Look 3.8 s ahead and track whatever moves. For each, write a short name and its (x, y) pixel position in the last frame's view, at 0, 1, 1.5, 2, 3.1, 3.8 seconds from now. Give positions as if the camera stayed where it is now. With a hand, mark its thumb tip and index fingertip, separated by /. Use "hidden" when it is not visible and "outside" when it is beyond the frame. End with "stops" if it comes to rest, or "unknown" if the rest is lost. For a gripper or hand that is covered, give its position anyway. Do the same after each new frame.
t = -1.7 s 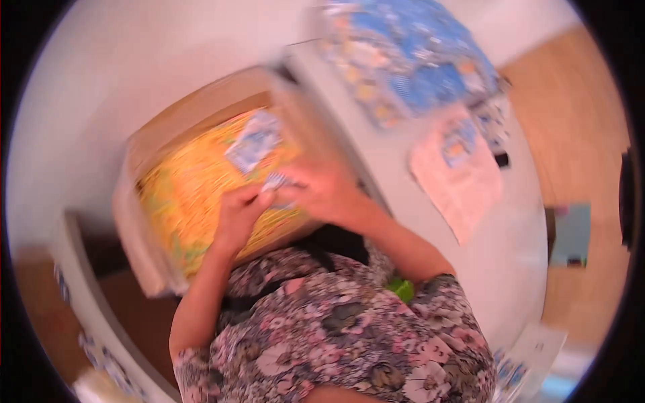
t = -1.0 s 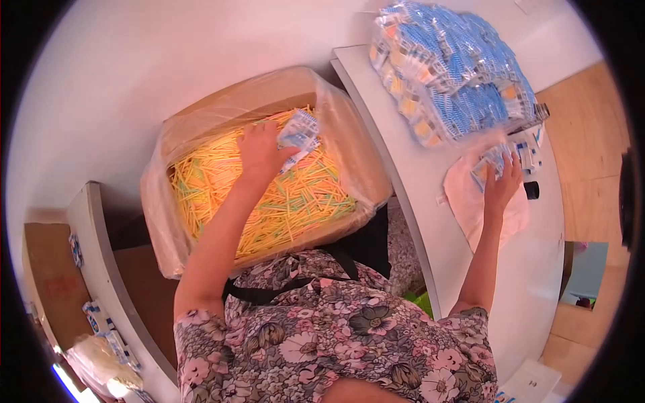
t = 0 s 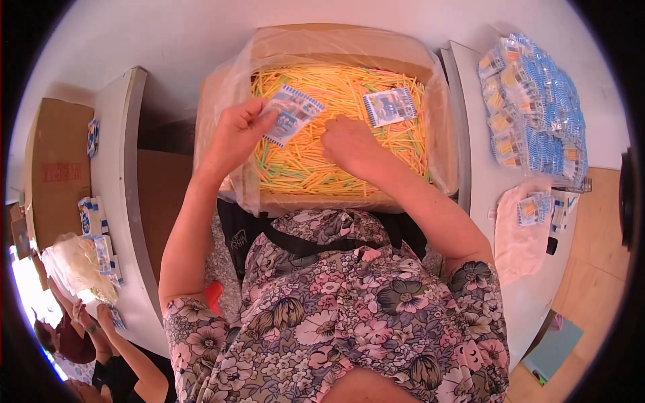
small blue-and-white plastic packet: (289, 114) (327, 174) (346, 175) (346, 177) (339, 170) (363, 186)
bunch of yellow plastic sticks: hidden (322, 131) (325, 122) (325, 128) (317, 132) (362, 136)
left hand: (276, 114)/(279, 115) (320, 166)/(323, 161) (333, 162)/(336, 157) (332, 161)/(334, 157) (324, 155)/(326, 150) (346, 172)/(353, 169)
right hand: (329, 149)/(332, 145) (334, 147)/(330, 137) (318, 123)/(323, 113) (322, 131)/(327, 125) (330, 136)/(341, 145) (355, 118)/(363, 124)

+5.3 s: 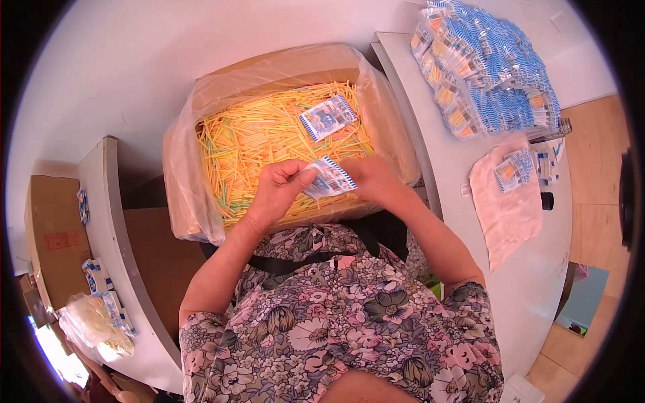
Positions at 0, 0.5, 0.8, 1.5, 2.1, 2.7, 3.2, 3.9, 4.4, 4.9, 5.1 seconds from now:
small blue-and-white plastic packet: (328, 178) (312, 162) (313, 161) (313, 159) (340, 153) (511, 177) stops
small blue-and-white plastic packet: (328, 118) (328, 118) (328, 118) (328, 118) (328, 118) (342, 110) (328, 110) (336, 106) (286, 92) (225, 129) (228, 127)
bunch of yellow plastic sticks: hidden (359, 171) (350, 187) (348, 150) (353, 138) hidden hidden hidden hidden hidden hidden
left hand: (314, 175)/(318, 176) (299, 160)/(307, 162) (292, 161)/(298, 162) (296, 166)/(299, 161) (324, 156)/(332, 154) (336, 121)/(336, 101) (322, 112)/(311, 97) (328, 101)/(331, 100) (273, 100)/(278, 95) (217, 133)/(229, 130) (218, 131)/(230, 128)
right hand: (344, 170)/(351, 169) (342, 160)/(351, 163) (334, 180)/(346, 176) (327, 122)/(332, 135) (347, 131)/(355, 129) (515, 179)/(520, 171) (523, 173)/(532, 165) (343, 104)/(349, 97) (342, 191)/(335, 177) (287, 206)/(275, 198) (277, 203)/(269, 200)

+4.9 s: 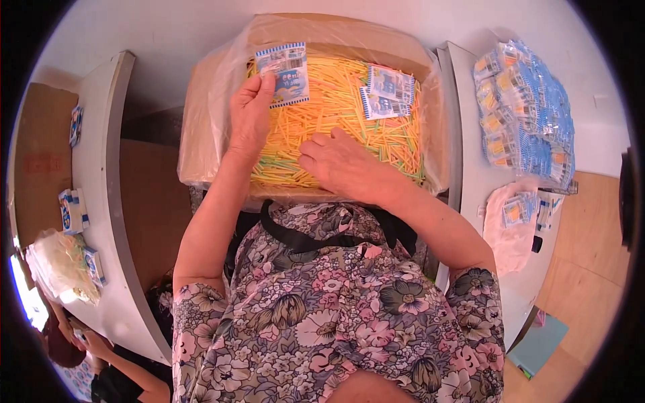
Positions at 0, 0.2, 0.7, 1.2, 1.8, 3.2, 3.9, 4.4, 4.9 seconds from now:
small blue-and-white plastic packet: (282, 75) (285, 74) (278, 69) (268, 68) (275, 71) (348, 138) (344, 161) (371, 166) (370, 157)
bunch of yellow plastic sticks: hidden hidden (325, 157) (337, 80) (336, 71) (333, 105) (335, 128) (368, 131) (361, 125)
left hand: (272, 75)/(285, 77) (274, 73)/(286, 75) (267, 72)/(279, 72) (253, 72)/(267, 68) (263, 72)/(277, 69) (337, 130)/(334, 132) (335, 148)/(337, 149) (362, 152)/(362, 154) (359, 149)/(360, 149)
right hand: (323, 177)/(314, 164) (316, 170)/(307, 165) (332, 156)/(333, 149) (331, 66)/(326, 73) (328, 63)/(338, 73) (383, 130)/(381, 128) (382, 157)/(385, 159) (375, 140)/(380, 140) (395, 121)/(390, 125)

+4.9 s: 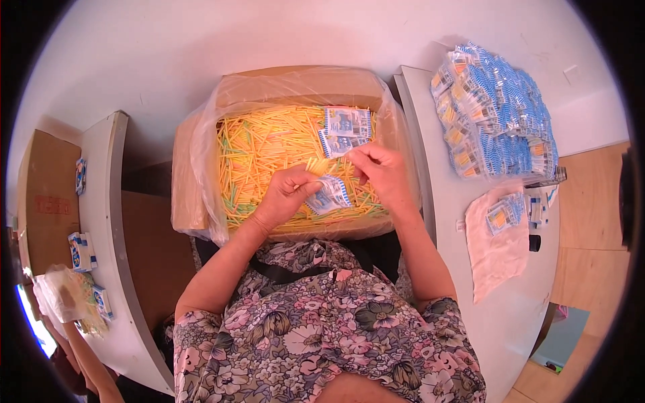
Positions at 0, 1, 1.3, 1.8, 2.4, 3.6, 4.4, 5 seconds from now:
small blue-and-white plastic packet: (329, 194) (321, 177) (323, 194) (331, 215) (330, 182) (338, 183) (385, 193) (501, 214)
bunch of yellow plastic sticks: (319, 166) (347, 212) (359, 182) (338, 174) (370, 189) (339, 168) hidden hidden
left hand: (320, 188)/(321, 188) (309, 173)/(317, 175) (316, 185)/(323, 188) (331, 203)/(332, 197) (319, 181)/(322, 181) (324, 188)/(329, 183) (336, 186)/(341, 180) (346, 143)/(348, 118)
right hand: (347, 157)/(345, 162) (338, 191)/(343, 190) (349, 172)/(352, 174) (326, 173)/(335, 175) (359, 180)/(366, 184) (322, 151)/(341, 154) (404, 198)/(409, 181) (505, 212)/(514, 205)

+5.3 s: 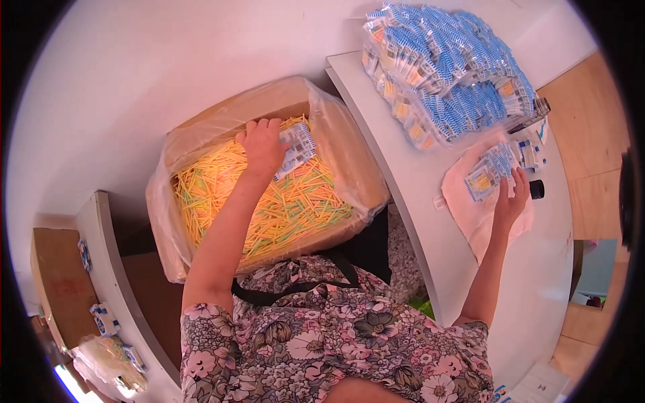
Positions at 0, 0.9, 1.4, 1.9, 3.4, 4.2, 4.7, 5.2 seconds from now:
small blue-and-white plastic packet: (295, 145) (230, 180) (226, 174) (210, 172) (289, 228) (329, 232) (272, 209) (252, 225)
bunch of yellow plastic sticks: hidden hidden hidden (264, 201) (287, 174) (317, 193) (247, 182) (233, 200)
left hand: (286, 145)/(279, 124) (225, 182)/(232, 177) (220, 178)/(223, 182) (206, 176)/(212, 175) (282, 220)/(291, 216) (316, 222)/(321, 218) (262, 206)/(264, 204) (243, 221)/(246, 219)
right hand: (506, 179)/(514, 170) (303, 227)/(293, 210) (286, 220)/(282, 216) (273, 205)/(276, 203) (277, 154)/(278, 177) (309, 198)/(297, 172) (301, 194)/(299, 186) (297, 221)/(301, 219)

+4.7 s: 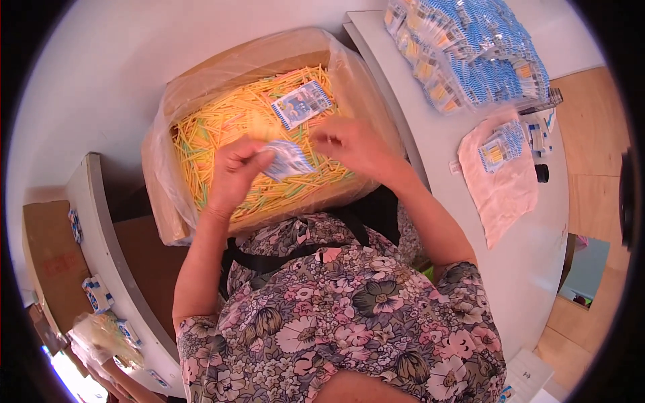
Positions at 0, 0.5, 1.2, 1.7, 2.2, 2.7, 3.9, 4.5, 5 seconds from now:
small blue-and-white plastic packet: (285, 160) (261, 178) (267, 182) (294, 175) (309, 173) (308, 177) (327, 191) (304, 166) (300, 159)
bunch of yellow plastic sticks: (258, 131) (240, 152) (246, 155) (274, 147) (288, 144) (290, 147) (308, 145) (316, 142) (324, 139)
left hand: (273, 157)/(275, 155) (249, 175)/(253, 173) (253, 178)/(257, 177) (281, 171)/(282, 168) (294, 169)/(296, 166) (295, 176)/(298, 170) (313, 189)/(318, 181) (291, 168)/(296, 165) (289, 166)/(293, 160)
right hand: (318, 145)/(314, 137) (307, 177)/(312, 175) (308, 172)/(308, 170) (296, 155)/(299, 159) (299, 157)/(306, 156) (298, 158)/(312, 157) (289, 155)/(305, 151) (315, 166)/(323, 160) (308, 121)/(319, 130)

